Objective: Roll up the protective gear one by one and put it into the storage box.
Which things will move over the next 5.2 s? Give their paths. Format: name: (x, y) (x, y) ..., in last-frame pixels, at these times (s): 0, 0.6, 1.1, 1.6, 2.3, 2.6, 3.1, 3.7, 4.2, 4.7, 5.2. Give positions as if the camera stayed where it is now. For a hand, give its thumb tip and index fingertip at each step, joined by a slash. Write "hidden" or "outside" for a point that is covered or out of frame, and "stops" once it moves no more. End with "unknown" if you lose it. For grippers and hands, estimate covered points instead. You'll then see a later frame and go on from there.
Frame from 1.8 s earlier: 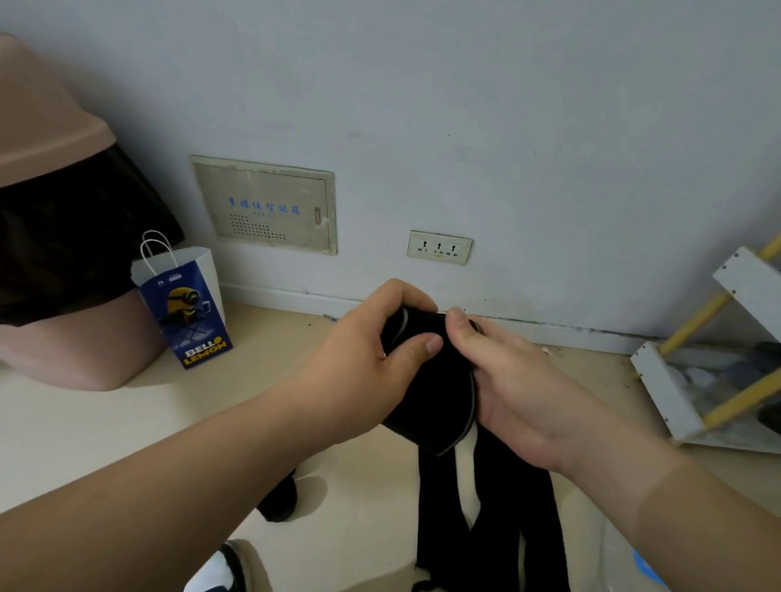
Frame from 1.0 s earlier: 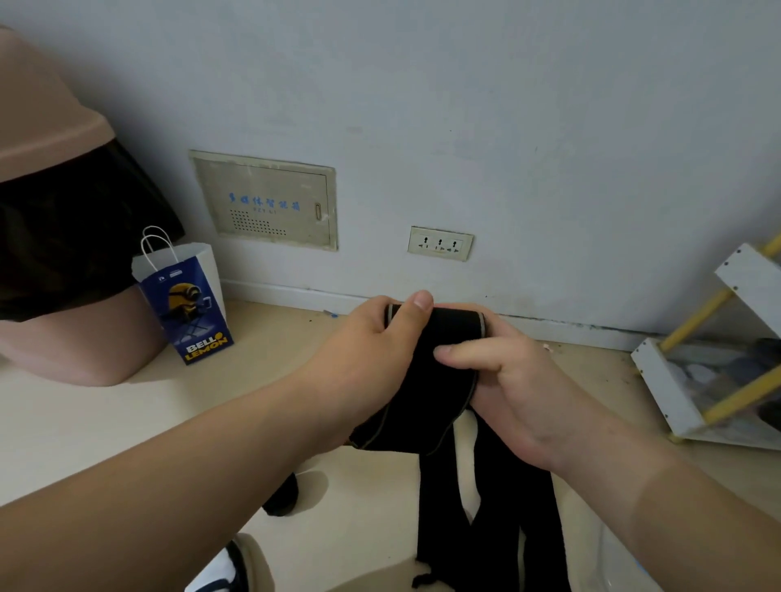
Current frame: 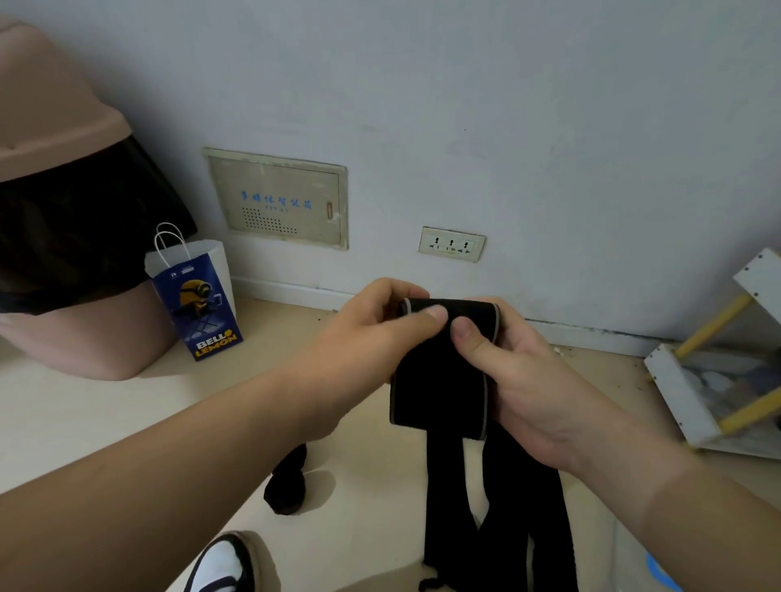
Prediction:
black wrist wrap with gray edging: (439, 370) (448, 357) (450, 345) (441, 351) (444, 337) (447, 356) (441, 369) (440, 359) (420, 400) (392, 524) (325, 503)
left hand: (443, 314)/(438, 304) (440, 318)/(440, 295) (446, 353)/(445, 316) (441, 315)/(436, 319) (440, 349)/(440, 306) (429, 380)/(445, 345) (456, 405)/(445, 341) (461, 389)/(449, 347) (423, 426)/(415, 390) (392, 536)/(372, 540) (324, 522)/(312, 506)
right hand: (454, 323)/(440, 317) (466, 298)/(419, 316) (466, 313)/(447, 313) (449, 326)/(429, 326) (453, 344)/(425, 328) (458, 354)/(426, 332) (447, 395)/(440, 321) (448, 397)/(449, 333) (443, 439)/(446, 409) (412, 536)/(422, 496) (343, 489)/(348, 499)

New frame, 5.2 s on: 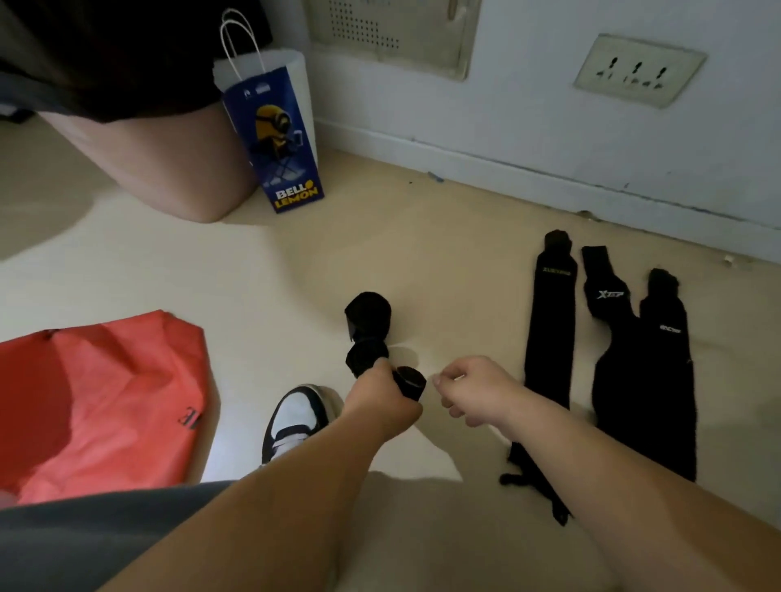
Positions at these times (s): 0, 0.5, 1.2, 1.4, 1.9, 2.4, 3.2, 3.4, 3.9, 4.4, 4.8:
black wrist wrap with gray edging: (410, 383) (415, 342) (406, 346) stops
black wrist wraps with yellow lettering: (550, 354) (550, 354) (550, 354) (550, 363) (529, 373) (523, 376) (519, 404) (562, 351) outside (719, 289) (687, 237)
left hand: (411, 403)/(397, 383) (404, 354)/(400, 328) (493, 385)/(489, 368) (513, 424)/(505, 404) (513, 411)/(496, 419) (498, 410)/(479, 392) (531, 338)/(527, 347) (574, 295)/(576, 304) outside outside (721, 71)/(712, 124)
right hand: (436, 375)/(439, 385) (468, 375)/(463, 378) (544, 389)/(540, 395) (570, 404)/(579, 412) (537, 419)/(531, 438) (534, 416)/(533, 414) (551, 350)/(532, 381) (570, 301)/(556, 325) outside outside (777, 227)/(728, 168)

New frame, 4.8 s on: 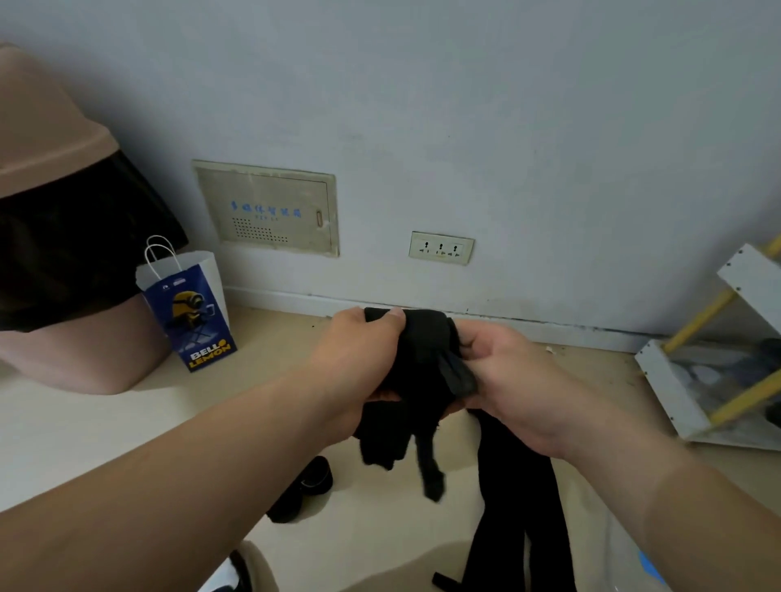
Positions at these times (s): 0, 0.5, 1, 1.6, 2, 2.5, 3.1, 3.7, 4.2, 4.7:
black wrist wraps with yellow lettering: (417, 378) (419, 378) (439, 382) (418, 371) (413, 378) (427, 387) (421, 413) (411, 405) (425, 420) (388, 415)
left hand: (397, 313)/(408, 328) (420, 309)/(418, 318) (397, 330)/(412, 317) (391, 332)/(428, 324) (410, 330)/(423, 322) (407, 335)/(424, 322) (407, 334)/(422, 317) (414, 337)/(433, 321) (439, 350)/(429, 319) (417, 345)/(409, 327)
right hand: (429, 377)/(406, 354) (459, 316)/(410, 342) (465, 323)/(446, 330) (483, 322)/(453, 336) (446, 339)/(434, 313) (446, 332)/(432, 311) (463, 318)/(426, 307) (438, 335)/(431, 321) (438, 333)/(424, 314) (445, 340)/(419, 315)

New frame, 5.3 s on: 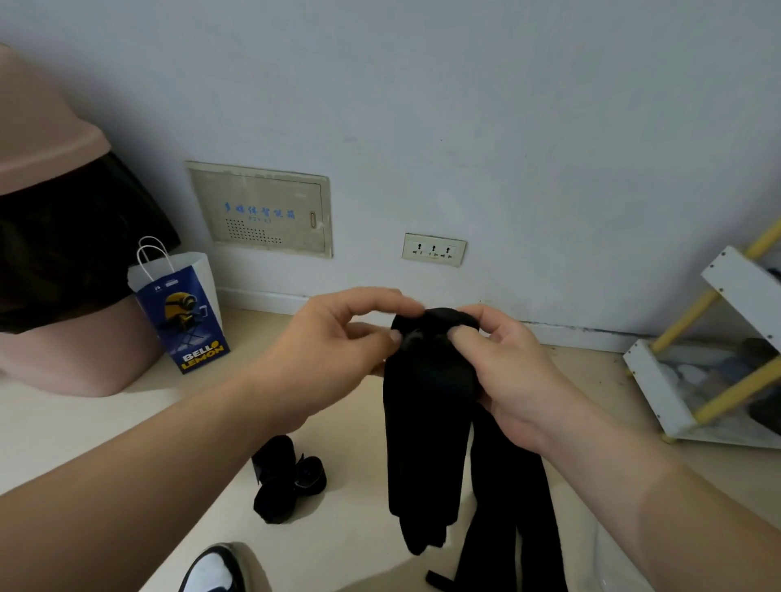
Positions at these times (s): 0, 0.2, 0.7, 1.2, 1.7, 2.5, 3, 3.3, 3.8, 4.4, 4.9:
black wrist wraps with yellow lettering: (430, 415) (426, 403) (402, 428) (396, 412) (398, 429) (407, 417) (419, 410) (419, 408) (422, 420) (412, 403) (420, 405)
left hand: (393, 338)/(419, 315) (420, 340)/(434, 324) (415, 343)/(430, 323) (408, 346)/(419, 336) (410, 345)/(427, 329) (414, 330)/(440, 315) (416, 327)/(434, 297) (432, 340)/(435, 340) (425, 313)/(436, 329) (431, 304)/(435, 310) (412, 290)/(431, 323)
right hand: (446, 337)/(434, 325) (445, 336)/(432, 321) (430, 337)/(413, 321) (410, 347)/(408, 334) (431, 341)/(417, 328) (442, 333)/(417, 308) (437, 319)/(418, 325) (442, 333)/(428, 318) (435, 328)/(425, 294) (454, 283)/(406, 328) (434, 337)/(433, 316)

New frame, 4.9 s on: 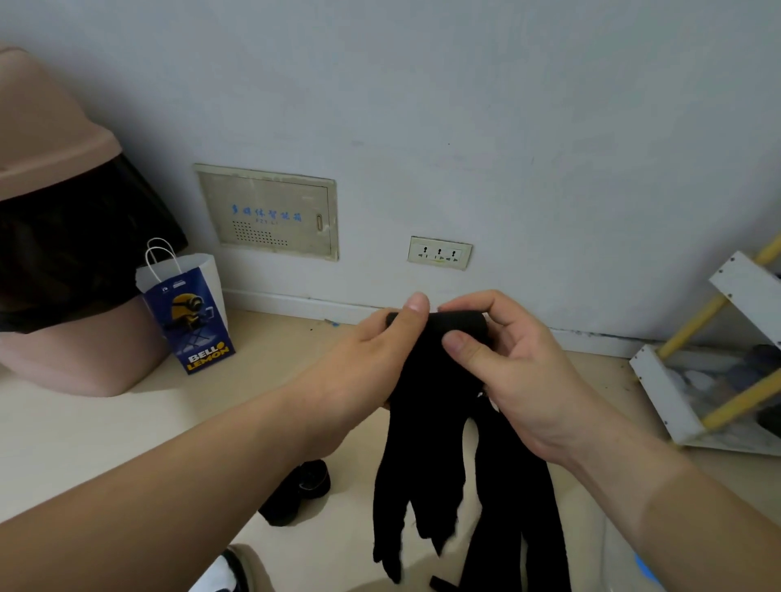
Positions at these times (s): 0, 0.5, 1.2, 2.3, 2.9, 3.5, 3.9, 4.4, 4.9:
black wrist wraps with yellow lettering: (430, 409) (424, 407) (438, 402) (433, 417) (436, 416) (437, 413) (443, 397) (441, 385) (435, 403)
left hand: (423, 294)/(440, 327) (436, 329)/(443, 306) (431, 296)/(442, 317) (421, 301)/(437, 329) (450, 346)/(447, 298) (412, 276)/(434, 313) (458, 296)/(439, 320) (441, 350)/(446, 306) (435, 303)/(441, 326)
right hand: (443, 341)/(443, 320) (453, 309)/(418, 321) (443, 322)/(437, 317) (433, 351)/(433, 313) (450, 310)/(429, 321) (438, 340)/(436, 308) (467, 310)/(445, 289) (459, 297)/(417, 321) (440, 375)/(437, 318)

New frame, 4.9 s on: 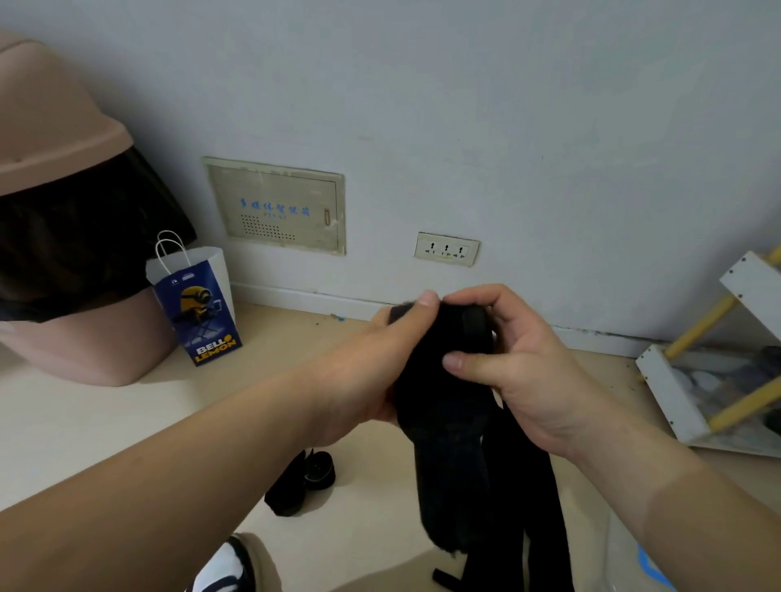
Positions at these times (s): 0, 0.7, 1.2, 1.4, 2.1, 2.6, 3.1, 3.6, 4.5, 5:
black wrist wraps with yellow lettering: (444, 397) (439, 370) (441, 336) (446, 350) (467, 330) (468, 337) (478, 331) (489, 323) (391, 456) (382, 519)
left hand: (445, 297)/(450, 321) (453, 351)/(450, 295) (445, 314)/(444, 310) (452, 324)/(453, 312) (432, 333)/(434, 315) (429, 316)/(433, 316) (443, 299)/(457, 303) (453, 337)/(493, 331) (415, 505)/(388, 431) (405, 520)/(363, 514)
right hand: (449, 369)/(447, 312) (461, 300)/(418, 329) (451, 338)/(457, 300) (455, 309)/(428, 318) (473, 318)/(439, 311) (458, 325)/(439, 309) (461, 321)/(454, 305) (460, 321)/(478, 308) (438, 443)/(395, 420) (402, 516)/(395, 501)

